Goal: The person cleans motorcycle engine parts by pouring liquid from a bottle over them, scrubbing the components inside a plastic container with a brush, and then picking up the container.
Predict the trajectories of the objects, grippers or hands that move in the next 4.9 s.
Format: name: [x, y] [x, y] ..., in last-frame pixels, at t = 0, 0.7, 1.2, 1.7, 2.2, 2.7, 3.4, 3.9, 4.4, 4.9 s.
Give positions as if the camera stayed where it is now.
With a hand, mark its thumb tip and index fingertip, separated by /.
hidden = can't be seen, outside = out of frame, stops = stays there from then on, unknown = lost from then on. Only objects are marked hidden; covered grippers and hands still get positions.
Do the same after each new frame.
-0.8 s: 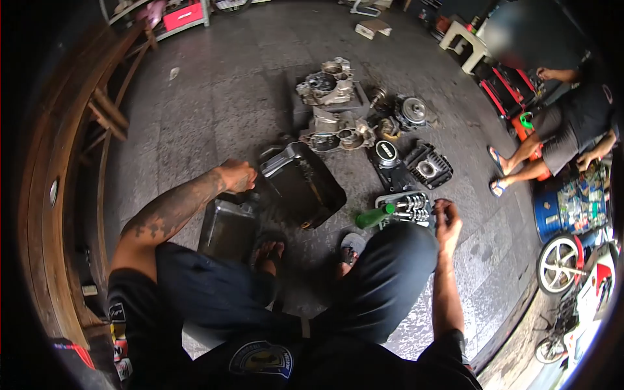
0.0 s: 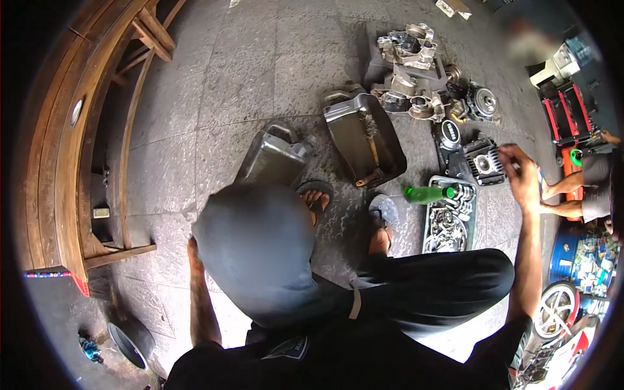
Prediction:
left hand: [206, 234]/[206, 227] [209, 210]/[215, 214] [303, 145]/[310, 154] [317, 147]/[323, 155] [314, 149]/[320, 157] [317, 151]/[323, 159] [344, 165]/[346, 170] [345, 76]/[343, 83] [193, 256]/[184, 277] [70, 308]/[97, 359]
right hand: [503, 159]/[502, 151] [463, 137]/[462, 122] [407, 99]/[410, 70] [426, 82]/[428, 72] [431, 126]/[431, 121] [439, 133]/[438, 130] [462, 132]/[462, 133] [497, 112]/[496, 112] outside [496, 372]/[482, 378]

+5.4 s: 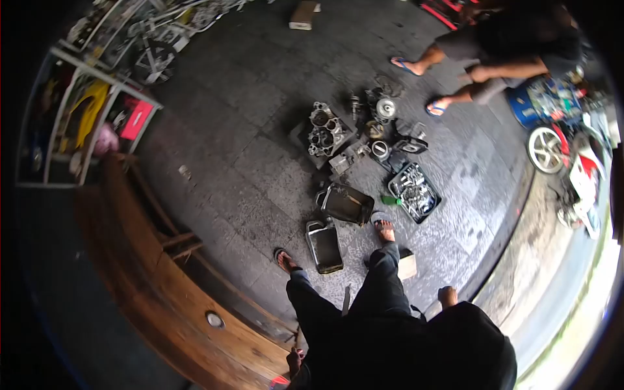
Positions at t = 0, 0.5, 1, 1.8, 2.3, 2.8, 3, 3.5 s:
left hand: [289, 341]/[300, 345] [229, 330]/[237, 335] [176, 200]/[183, 209] [199, 39]/[196, 48] [248, 35]/[242, 41] [281, 136]/[275, 141] [280, 192]/[276, 197] [313, 224]/[312, 219]
right hand: [438, 292]/[441, 294] [367, 308]/[371, 312] [313, 248]/[316, 251] [225, 141]/[224, 147] [187, 153]/[186, 160] [260, 247]/[255, 247] [296, 251]/[291, 253] [327, 272]/[329, 277]

